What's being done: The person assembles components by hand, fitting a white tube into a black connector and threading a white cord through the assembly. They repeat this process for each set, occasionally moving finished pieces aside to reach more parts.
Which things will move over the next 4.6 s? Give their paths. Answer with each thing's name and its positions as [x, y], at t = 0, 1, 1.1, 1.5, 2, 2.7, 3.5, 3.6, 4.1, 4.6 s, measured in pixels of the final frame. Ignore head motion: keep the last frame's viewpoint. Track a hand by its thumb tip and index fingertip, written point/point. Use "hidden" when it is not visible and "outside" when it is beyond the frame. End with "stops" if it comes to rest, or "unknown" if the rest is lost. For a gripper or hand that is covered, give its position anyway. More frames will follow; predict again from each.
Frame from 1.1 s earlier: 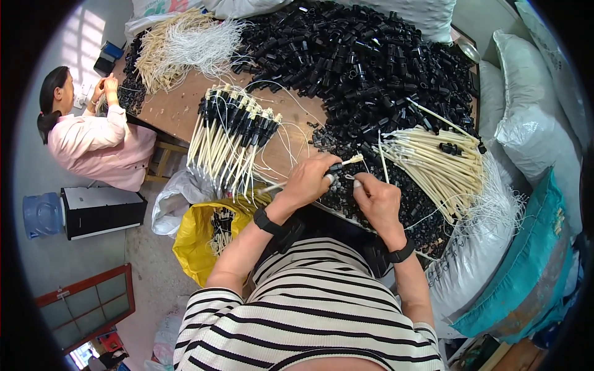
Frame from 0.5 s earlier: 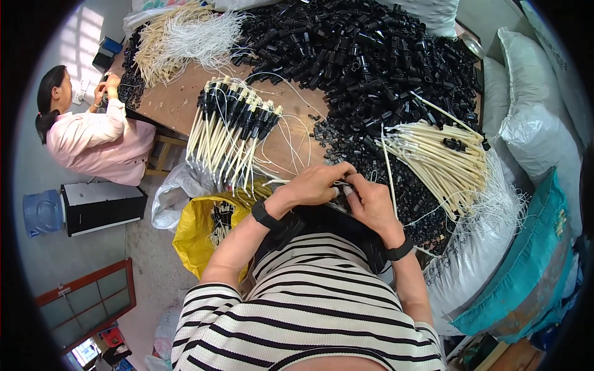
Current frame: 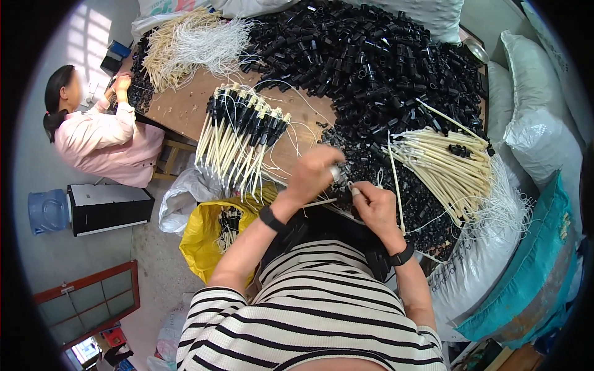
cream tube with white cord: [329, 200] [343, 184] [343, 185] [342, 186] [313, 177] hidden hidden hidden hidden hidden
black plastic connector: [355, 197] [363, 182] [363, 183] [369, 189] [353, 185] hidden hidden hidden hidden hidden
cream tube with white cord: [396, 184] [396, 184] [396, 184] [396, 184] [396, 184] [394, 178] [377, 169] [371, 177] [371, 186] [330, 178]
black plastic connector: hidden hidden hidden hidden hidden [350, 119] [329, 141] [328, 146] [357, 178] [348, 169]
left hand: [331, 169]/[339, 163] [353, 174]/[357, 172] [351, 174]/[356, 171] [357, 195]/[373, 176] [349, 186]/[351, 182] [344, 129]/[349, 111] [325, 150]/[328, 138] [329, 153]/[336, 139] [348, 179]/[366, 179] [351, 178]/[353, 174]
right hand: [355, 192]/[353, 189] [363, 185]/[365, 179] [363, 188]/[364, 179] [384, 189]/[378, 177] [361, 190]/[365, 185] [395, 194]/[403, 191] [387, 190]/[384, 180] [383, 193]/[379, 181] [389, 201]/[395, 176] [360, 195]/[361, 189]

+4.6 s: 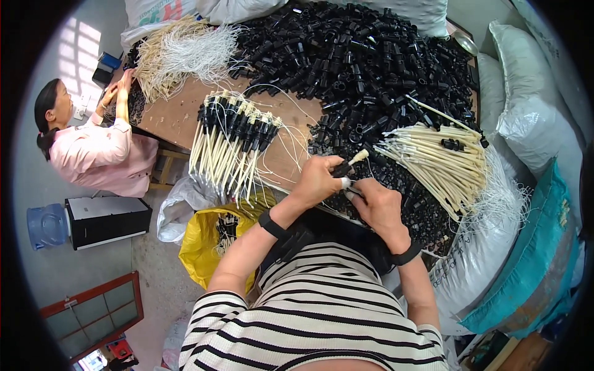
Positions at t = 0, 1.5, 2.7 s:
cream tube with white cord: [322, 179] [302, 178] [333, 190]
black plastic connector: [342, 169] [328, 181] [355, 190]
left hand: [345, 178]/[347, 174] [335, 184]/[337, 177] [321, 159]/[330, 147]
right hand: [354, 194]/[356, 188] [352, 188]/[350, 180] [363, 184]/[362, 184]

